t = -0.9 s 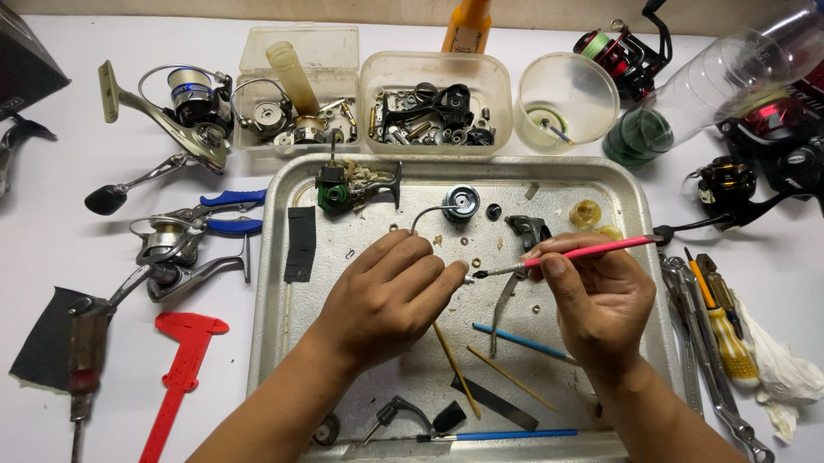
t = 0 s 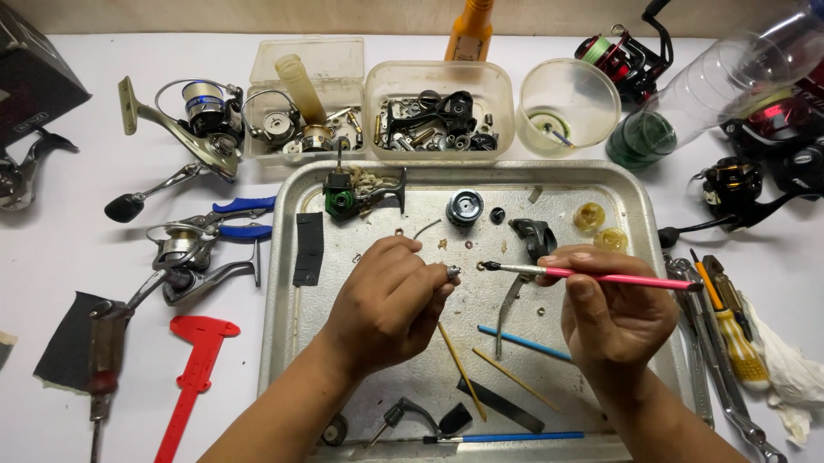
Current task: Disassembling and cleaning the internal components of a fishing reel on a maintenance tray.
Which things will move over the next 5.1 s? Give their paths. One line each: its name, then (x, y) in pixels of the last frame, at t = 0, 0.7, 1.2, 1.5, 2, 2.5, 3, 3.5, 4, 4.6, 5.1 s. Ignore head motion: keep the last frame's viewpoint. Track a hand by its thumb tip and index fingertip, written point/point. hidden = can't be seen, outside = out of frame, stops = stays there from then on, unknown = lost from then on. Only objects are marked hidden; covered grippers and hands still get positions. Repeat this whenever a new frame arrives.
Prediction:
pink-handled brush: (590, 275) (578, 281) (573, 280) (574, 281) (574, 278) (570, 282) (558, 279) (550, 279) (549, 279) (547, 282) (736, 271)
bail wire with silver end: (431, 252) (453, 274) (456, 278) (457, 278) (459, 278) (452, 272) (445, 269) (445, 269) (447, 271) (447, 271) (441, 268)
right hand: (578, 277)/(578, 260) (559, 284)/(561, 272) (556, 283)/(555, 270) (556, 282)/(556, 271) (553, 280)/(553, 269) (549, 282)/(552, 272) (534, 283)/(536, 268) (525, 282)/(527, 267) (522, 281)/(524, 271) (519, 285)/(523, 274) (688, 252)/(702, 240)

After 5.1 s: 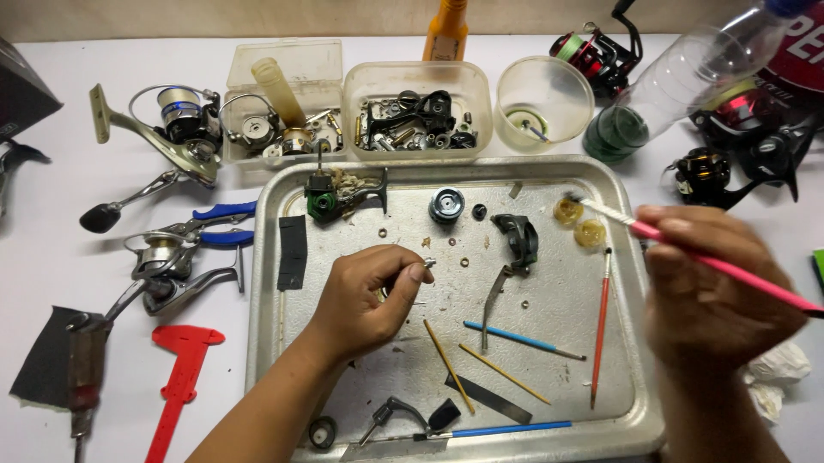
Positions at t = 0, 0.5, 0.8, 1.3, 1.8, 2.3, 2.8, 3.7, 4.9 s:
pink-handled brush: (702, 256) (629, 288) (612, 288) (598, 272) stops
bail wire with silver end: (422, 265) (404, 252) (405, 254) (416, 266) (425, 274) (428, 275) (425, 260) stops
small metal roller ring: (524, 305) (524, 305) (524, 305) (524, 305) (520, 302) (515, 298) (464, 264) (456, 278) (458, 286)
left hand: (420, 269)/(428, 283) (400, 258)/(408, 276) (402, 261)/(410, 276) (414, 274)/(415, 288) (425, 279)/(434, 285) (428, 281)/(436, 287) (434, 280)/(440, 280) (437, 281)/(450, 285) (445, 283)/(453, 287)
right hand: (657, 240)/(671, 227) (626, 289)/(614, 282) (609, 295)/(597, 278) (564, 309)/(560, 295) (528, 298)/(539, 308) (515, 299)/(519, 299) (469, 268)/(468, 260) (457, 285)/(456, 273) (459, 286)/(459, 285)

